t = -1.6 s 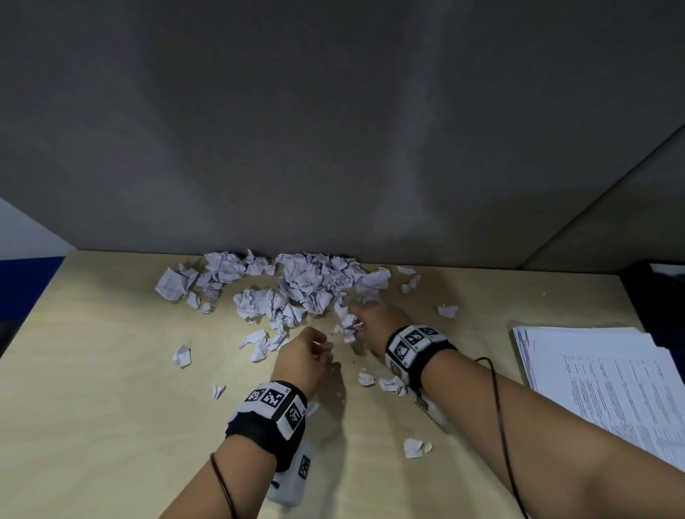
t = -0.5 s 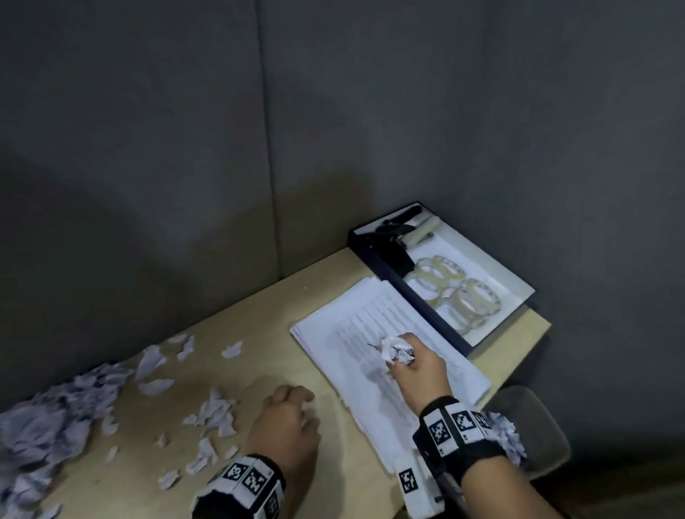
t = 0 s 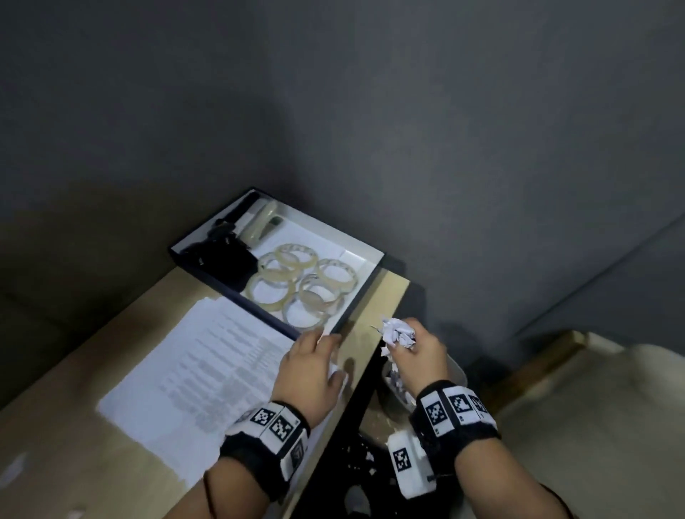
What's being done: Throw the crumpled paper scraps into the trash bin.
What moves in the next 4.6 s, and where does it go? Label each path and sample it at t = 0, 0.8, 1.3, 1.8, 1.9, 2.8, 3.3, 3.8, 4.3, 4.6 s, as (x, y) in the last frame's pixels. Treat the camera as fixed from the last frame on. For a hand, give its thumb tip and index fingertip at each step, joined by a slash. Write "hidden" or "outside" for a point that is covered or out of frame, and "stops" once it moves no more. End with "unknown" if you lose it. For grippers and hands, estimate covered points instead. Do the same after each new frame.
handful of crumpled paper scraps: (397, 335) (430, 348) hidden hidden hidden hidden hidden hidden hidden hidden
left hand: (343, 368)/(340, 332) (409, 316)/(379, 260) (414, 321)/(377, 260) (391, 316)/(359, 266) (378, 323)/(345, 273) outside outside outside outside outside
right hand: (390, 340)/(386, 329) (430, 347)/(438, 343) (438, 367)/(440, 353) (435, 346)/(432, 344) (431, 339)/(428, 337) outside outside outside outside outside

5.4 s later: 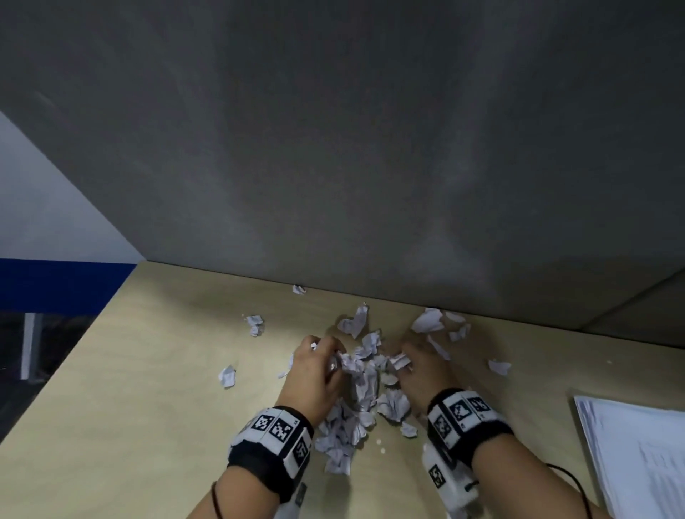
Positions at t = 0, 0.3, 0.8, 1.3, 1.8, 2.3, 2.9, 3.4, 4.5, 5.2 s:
handful of crumpled paper scraps: (400, 362) (443, 361) (517, 419) (574, 461) outside outside outside outside hidden hidden
handful of crumpled paper scraps: (330, 362) (344, 366) (349, 389) (383, 405) (583, 485) outside outside outside outside hidden
pile of torn white paper scraps: (359, 396) (364, 380) stops
left hand: (337, 367)/(343, 351) (353, 369)/(360, 365) (365, 426)/(362, 393) (386, 422)/(387, 409) (578, 501)/(595, 501) outside outside outside outside outside
right hand: (396, 361)/(392, 354) (428, 365)/(425, 357) (489, 415)/(496, 416) (539, 449)/(554, 445) outside outside outside outside outside outside

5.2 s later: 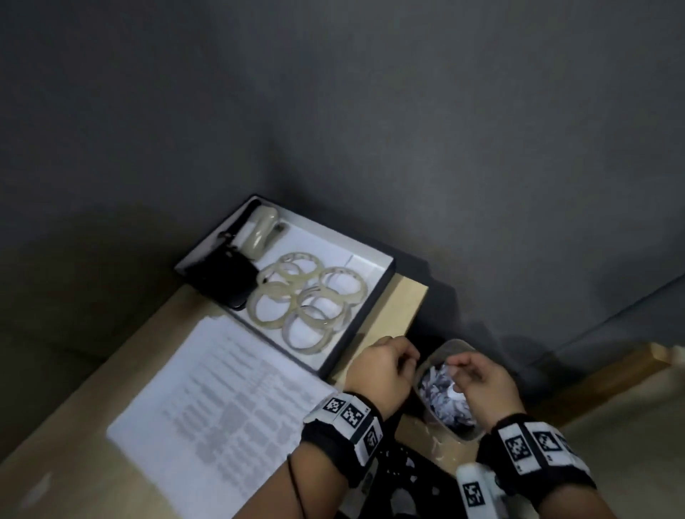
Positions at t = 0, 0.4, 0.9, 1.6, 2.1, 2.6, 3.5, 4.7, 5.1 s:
left hand: (414, 361)/(419, 359) (220, 434)/(232, 425) outside outside outside outside outside outside outside
right hand: (450, 371)/(447, 367) (294, 426)/(284, 426) outside outside outside outside outside outside outside

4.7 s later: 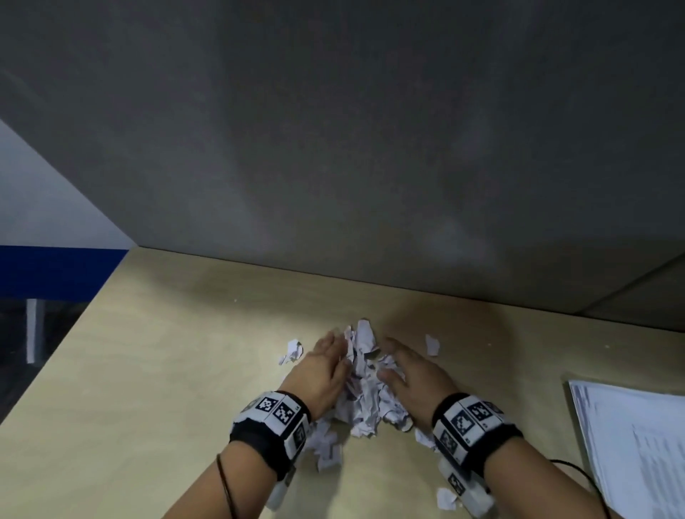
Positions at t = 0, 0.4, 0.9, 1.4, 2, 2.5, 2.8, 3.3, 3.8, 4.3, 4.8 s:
handful of crumpled paper scraps: hidden hidden (356, 387) (445, 413) (540, 440) outside outside outside hidden hidden hidden
handful of crumpled paper scraps: hidden hidden hidden (348, 371) (429, 356) outside outside outside outside outside hidden
pile of torn white paper scraps: (366, 385) (347, 381) (343, 373) (387, 397) stops
left hand: (349, 356)/(345, 328) (343, 430)/(317, 365) (345, 418)/(329, 356) (328, 392)/(336, 369) (416, 376)/(419, 351) outside outside outside outside outside outside
right hand: (382, 371)/(382, 331) (359, 426)/(358, 358) (377, 403)/(364, 372) (440, 414)/(448, 407) (540, 439)/(542, 437) outside outside outside outside outside outside

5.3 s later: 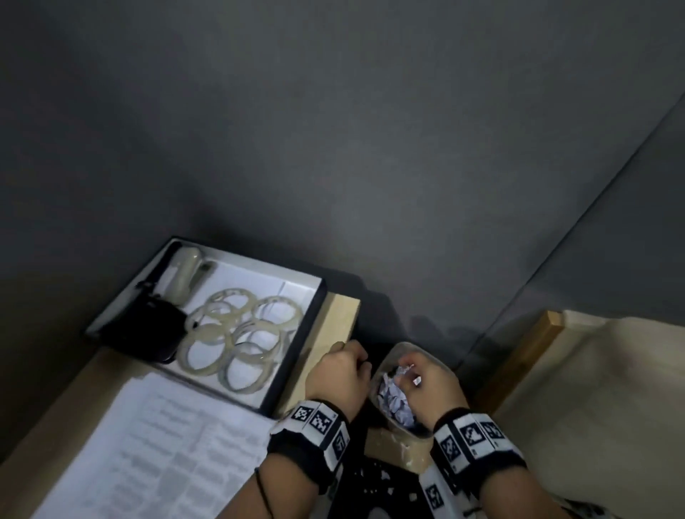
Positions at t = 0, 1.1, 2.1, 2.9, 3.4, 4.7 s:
left hand: (367, 359)/(366, 351) outside outside outside outside outside
right hand: (399, 375)/(398, 366) outside outside outside outside outside

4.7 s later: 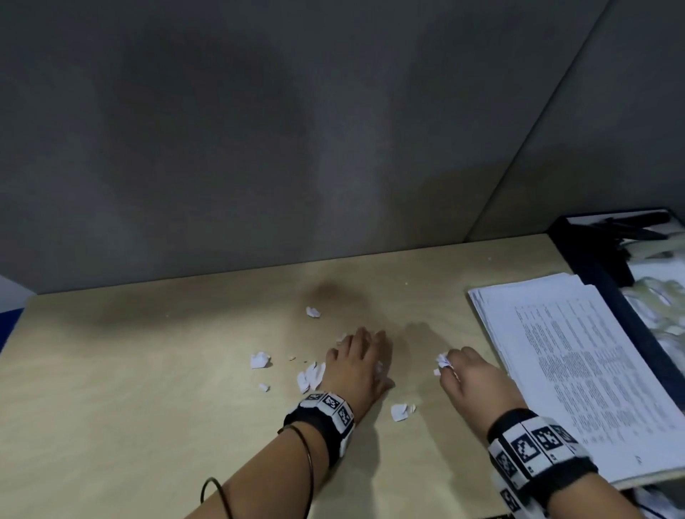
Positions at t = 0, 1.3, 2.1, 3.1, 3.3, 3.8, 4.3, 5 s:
handful of crumpled paper scraps: (442, 363) (645, 391) outside hidden hidden hidden hidden hidden
handful of crumpled paper scraps: (378, 367) (565, 352) outside outside hidden hidden hidden hidden
pile of torn white paper scraps: (310, 377) (310, 377) (310, 377) (310, 377) (310, 377) (310, 377) (310, 377) (331, 381)
left hand: (392, 392)/(377, 341) (578, 345)/(557, 359) outside outside outside outside (547, 360)/(538, 345) (310, 386)/(304, 367)
right hand: (443, 365)/(441, 364) (647, 389)/(637, 400) outside outside outside outside (600, 376)/(603, 374) (386, 400)/(381, 384)

